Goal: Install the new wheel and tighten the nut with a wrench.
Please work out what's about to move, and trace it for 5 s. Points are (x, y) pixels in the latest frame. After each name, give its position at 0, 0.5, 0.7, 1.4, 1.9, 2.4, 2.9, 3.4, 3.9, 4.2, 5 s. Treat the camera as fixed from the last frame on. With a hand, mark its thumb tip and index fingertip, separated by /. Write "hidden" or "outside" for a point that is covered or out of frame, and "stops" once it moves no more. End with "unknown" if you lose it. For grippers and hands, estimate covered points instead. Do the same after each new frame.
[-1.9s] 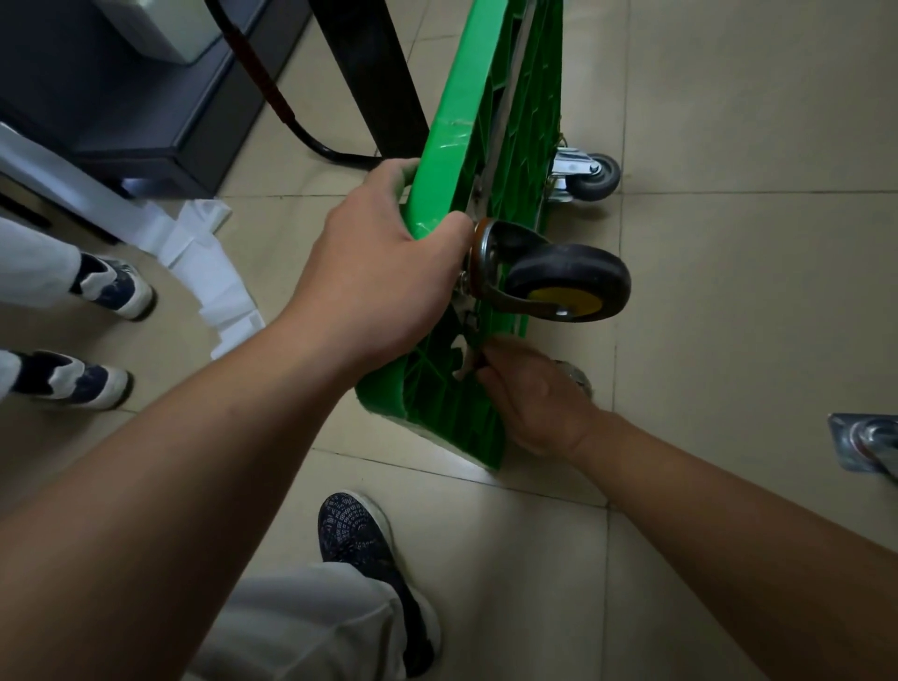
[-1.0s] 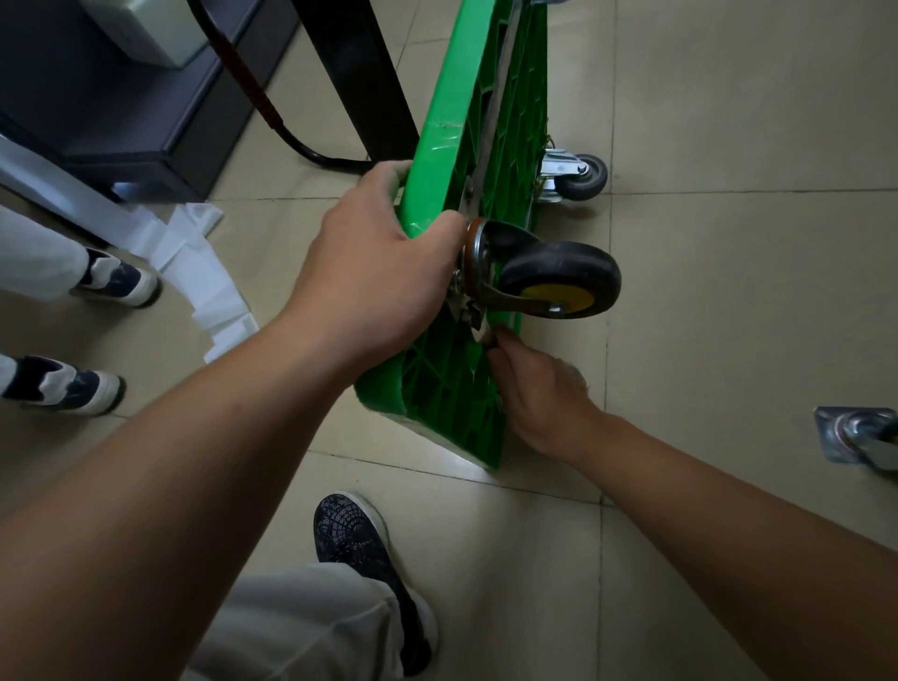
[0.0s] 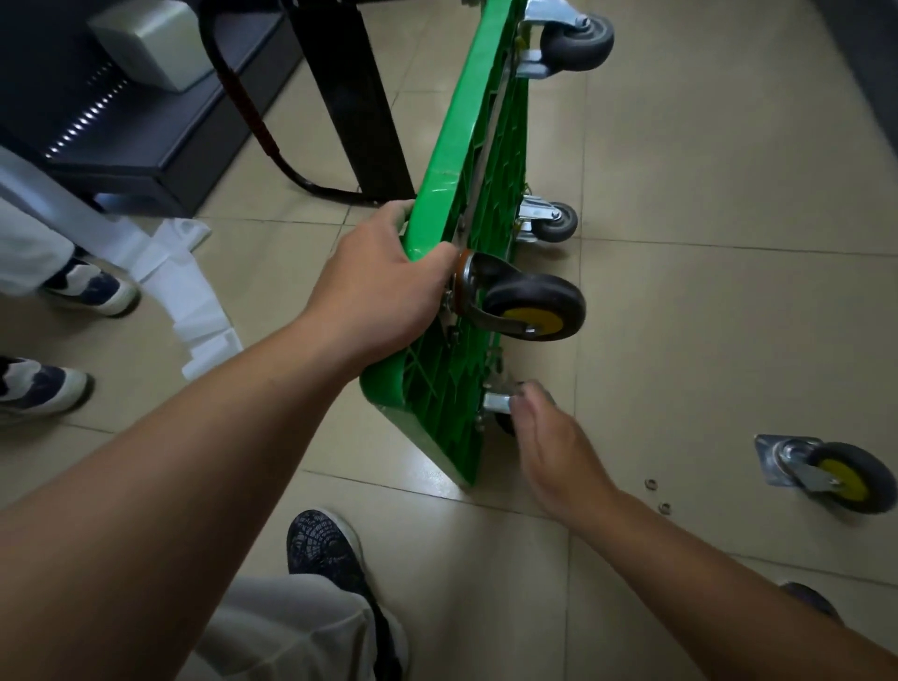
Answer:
silver open-end wrench: (516, 393) (467, 346) (467, 346) (469, 428) (486, 367) (468, 347) (465, 357) (487, 385) (472, 347) (467, 347) (467, 394)
left hand: (448, 239)/(436, 201) (443, 241)/(439, 204) (444, 242)/(439, 207) (452, 240)/(442, 200) (447, 242)/(445, 209) (443, 242)/(444, 208) (448, 238)/(442, 205) (453, 237)/(448, 203) (447, 242)/(451, 213) (446, 243)/(449, 210) (452, 239)/(452, 205)
right hand: (513, 394)/(511, 421) (469, 353)/(467, 350) (470, 352)/(462, 347) (464, 370)/(472, 425) (492, 374)/(492, 383) (469, 352)/(460, 348) (464, 367)/(443, 401) (490, 397)/(472, 436) (474, 350)/(476, 347) (469, 352)/(463, 354) (470, 404)/(465, 466)

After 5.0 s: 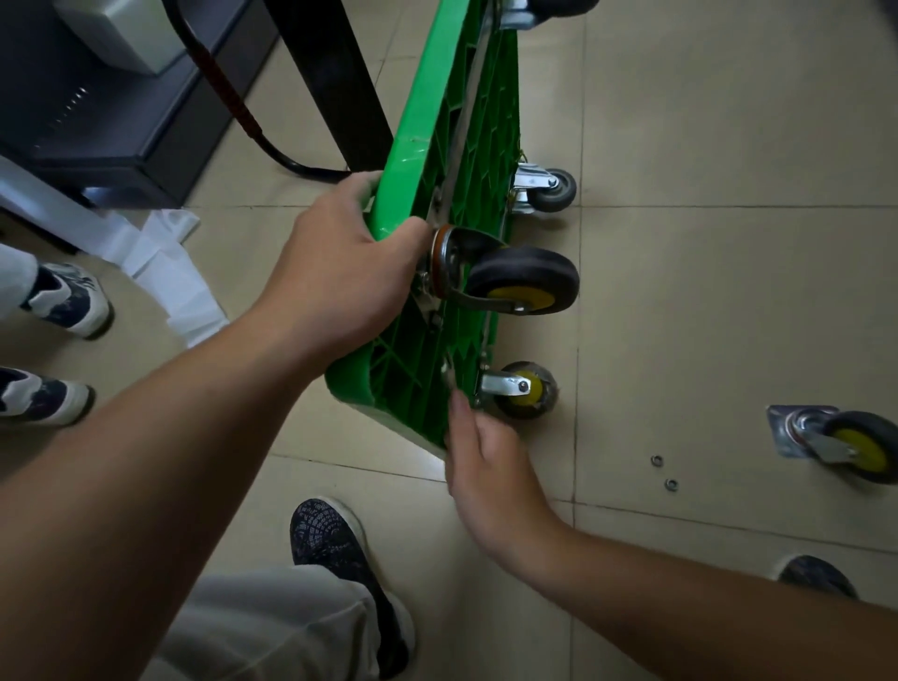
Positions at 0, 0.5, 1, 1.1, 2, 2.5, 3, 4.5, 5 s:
silver open-end wrench: (450, 382) (462, 336) (454, 332) (452, 333) (477, 354) (457, 331) (451, 330) (457, 329) (445, 333)
right hand: (453, 393)/(451, 458) (471, 333)/(479, 340) (453, 338)/(452, 342) (453, 343)/(451, 356) (479, 361)/(490, 382) (457, 333)/(455, 331) (451, 332)/(443, 337) (457, 329)/(452, 331) (443, 341)/(439, 412)

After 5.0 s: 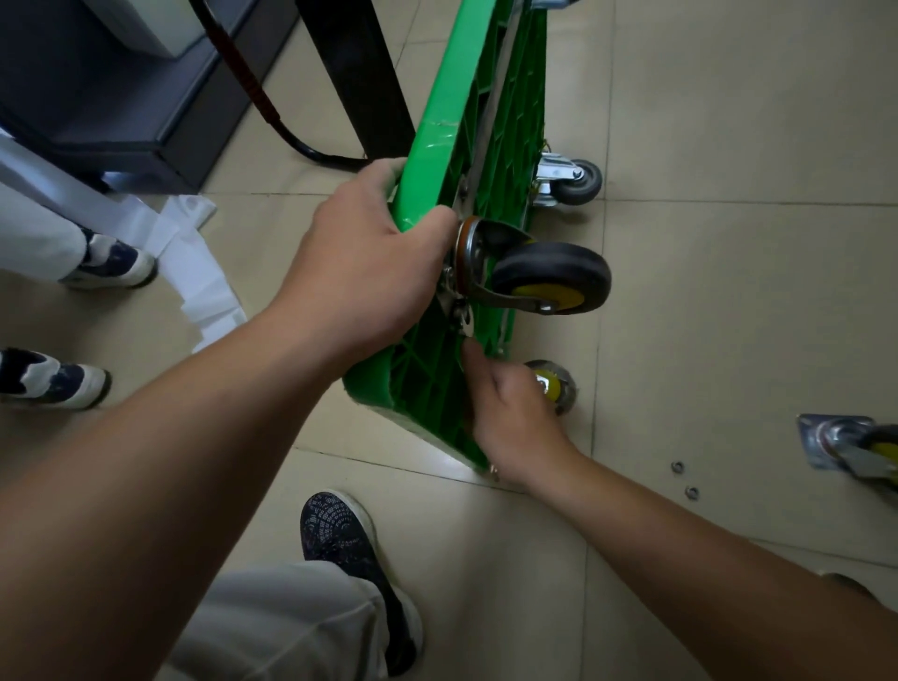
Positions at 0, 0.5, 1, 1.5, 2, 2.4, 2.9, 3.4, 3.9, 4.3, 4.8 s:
silver open-end wrench: (469, 331) (486, 362) (476, 325) (471, 333) (483, 446) (501, 355) (479, 327) (467, 334) (480, 414) (493, 352) (465, 349)
left hand: (444, 206)/(446, 166) (446, 202)/(435, 158) (441, 203)/(442, 165) (440, 204)/(437, 161) (445, 203)/(437, 159) (445, 202)/(438, 160) (441, 209)/(441, 165) (444, 205)/(441, 163) (448, 207)/(440, 161) (445, 200)/(434, 150) (443, 206)/(443, 164)
right hand: (468, 340)/(461, 413) (486, 369)/(497, 437) (475, 326)/(471, 332) (470, 341)/(473, 385) (461, 326)/(463, 388) (504, 361)/(509, 384) (479, 329)/(474, 331) (465, 344)/(456, 394) (463, 353)/(467, 434) (491, 358)/(488, 384) (469, 346)/(475, 352)

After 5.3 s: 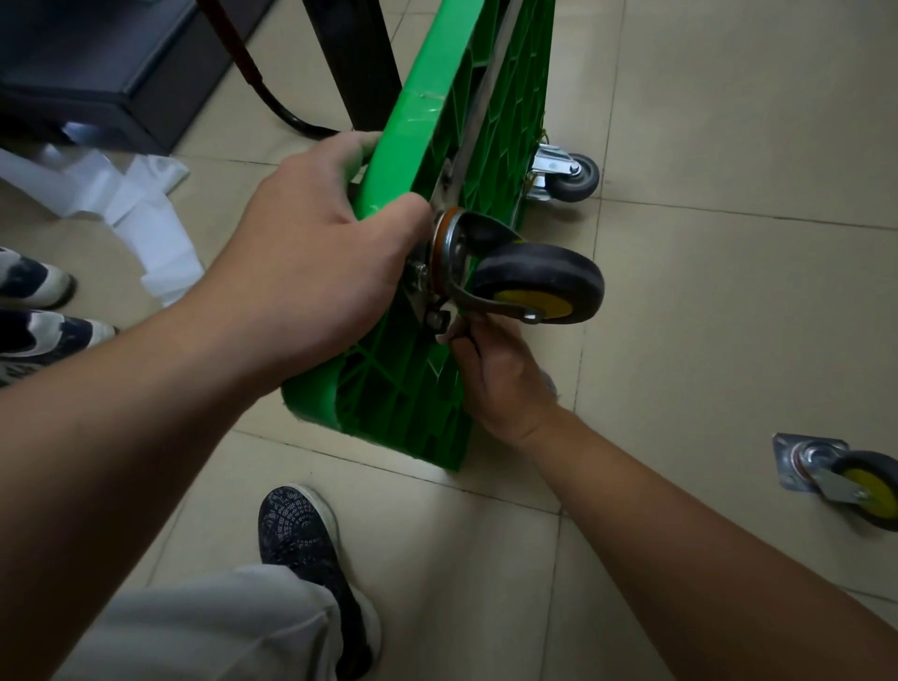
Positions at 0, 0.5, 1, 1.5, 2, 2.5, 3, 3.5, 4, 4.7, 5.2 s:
silver open-end wrench: (455, 327) (451, 333) (445, 473) (466, 331) (445, 326) (440, 460) (480, 349) (454, 328) (444, 339) (444, 351) (456, 322)
left hand: (422, 191)/(429, 143) (419, 187)/(420, 136) (428, 188)/(417, 130) (428, 195)/(440, 156) (423, 192)/(433, 169) (429, 188)/(424, 135) (426, 194)/(435, 156) (422, 198)/(439, 163) (419, 197)/(436, 171) (422, 197)/(427, 145) (422, 201)/(439, 163)
right hand: (455, 331)/(449, 333) (448, 349)/(444, 386) (434, 348)/(419, 424) (468, 337)/(476, 338) (441, 334)/(437, 337) (435, 339)/(414, 422) (473, 360)/(483, 387) (453, 328)/(447, 324) (434, 349)/(436, 383) (436, 373)/(429, 439) (445, 328)/(461, 314)

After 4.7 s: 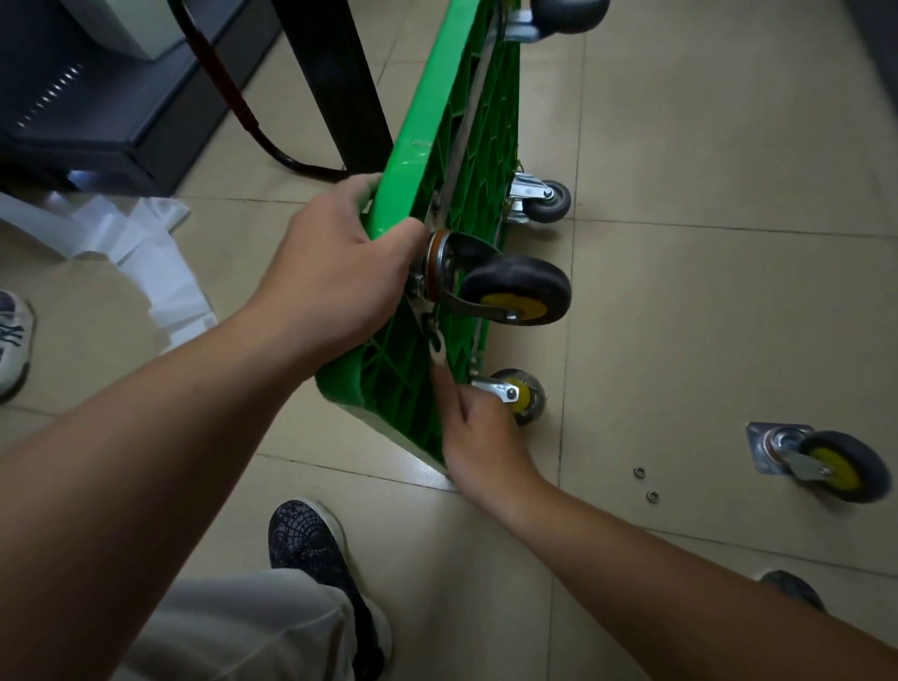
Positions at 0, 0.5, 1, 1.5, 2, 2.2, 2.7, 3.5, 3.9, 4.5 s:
silver open-end wrench: (439, 354) (448, 324) (439, 327) (444, 327) (487, 359) (550, 420) (570, 452) (561, 482) stops
small steel nut: (638, 472) (638, 472) (638, 472) (638, 472) (638, 472) (638, 472) (638, 472) (638, 472) (638, 470) (570, 293)
left hand: (417, 223)/(419, 182) (416, 226)/(429, 196) (410, 220)/(424, 197) (405, 221)/(421, 203) (395, 222)/(413, 189) (393, 219)/(415, 184) (398, 223)/(422, 189) (395, 227)/(420, 198) (396, 223)/(423, 182) (395, 251)/(414, 213)
right hand: (434, 370)/(430, 432) (439, 335)/(452, 324) (433, 340)/(432, 349) (432, 337)/(438, 362) (480, 380)/(495, 399) (542, 431)/(560, 438) (577, 486)/(577, 476) (579, 469)/(587, 475) (628, 475)/(643, 472) (566, 297)/(574, 292)

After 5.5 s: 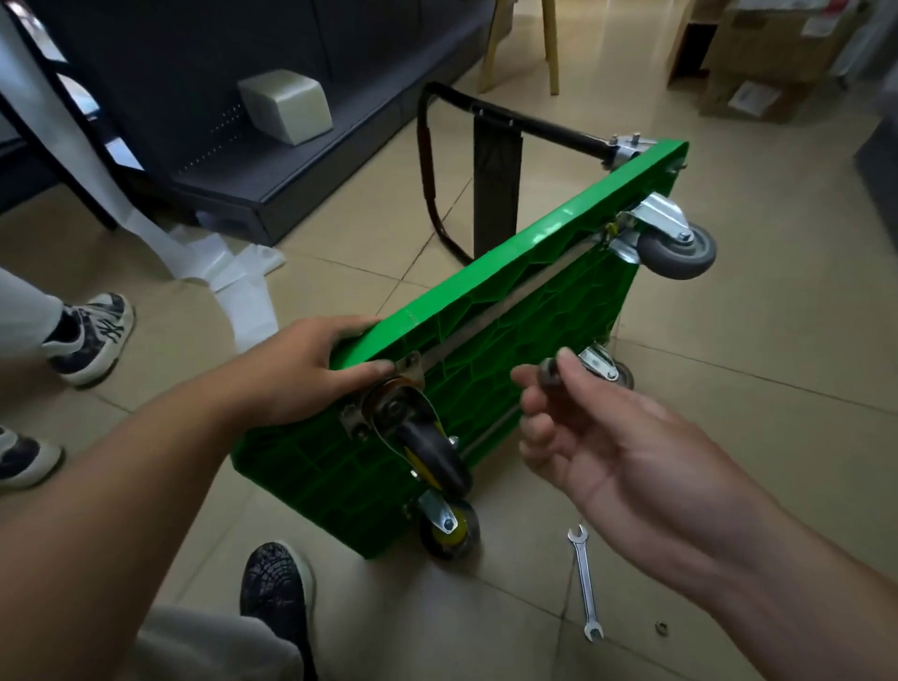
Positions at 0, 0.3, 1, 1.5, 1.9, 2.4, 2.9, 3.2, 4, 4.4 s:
small steel nut: (550, 372) (511, 355) (458, 392) (449, 383) (435, 382) (429, 387) (420, 388) stops
green platform cart: (477, 344) (476, 340) (477, 358) (475, 352) (467, 354) (464, 355) stops
left hand: (392, 362)/(404, 322) (390, 362)/(404, 320) (424, 386)/(430, 354) (431, 392)/(437, 361) (425, 392)/(416, 363) (421, 392)/(409, 377) (423, 399)/(410, 367) (421, 397)/(409, 370) stops
right hand: (557, 368)/(509, 386) (557, 347)/(505, 365) (453, 408)/(462, 387) (440, 399)/(449, 384) (433, 399)/(440, 386) (427, 400)/(440, 393) (429, 402)/(437, 394) (431, 393)/(437, 393) (429, 394)/(429, 396) (434, 385)/(433, 399)

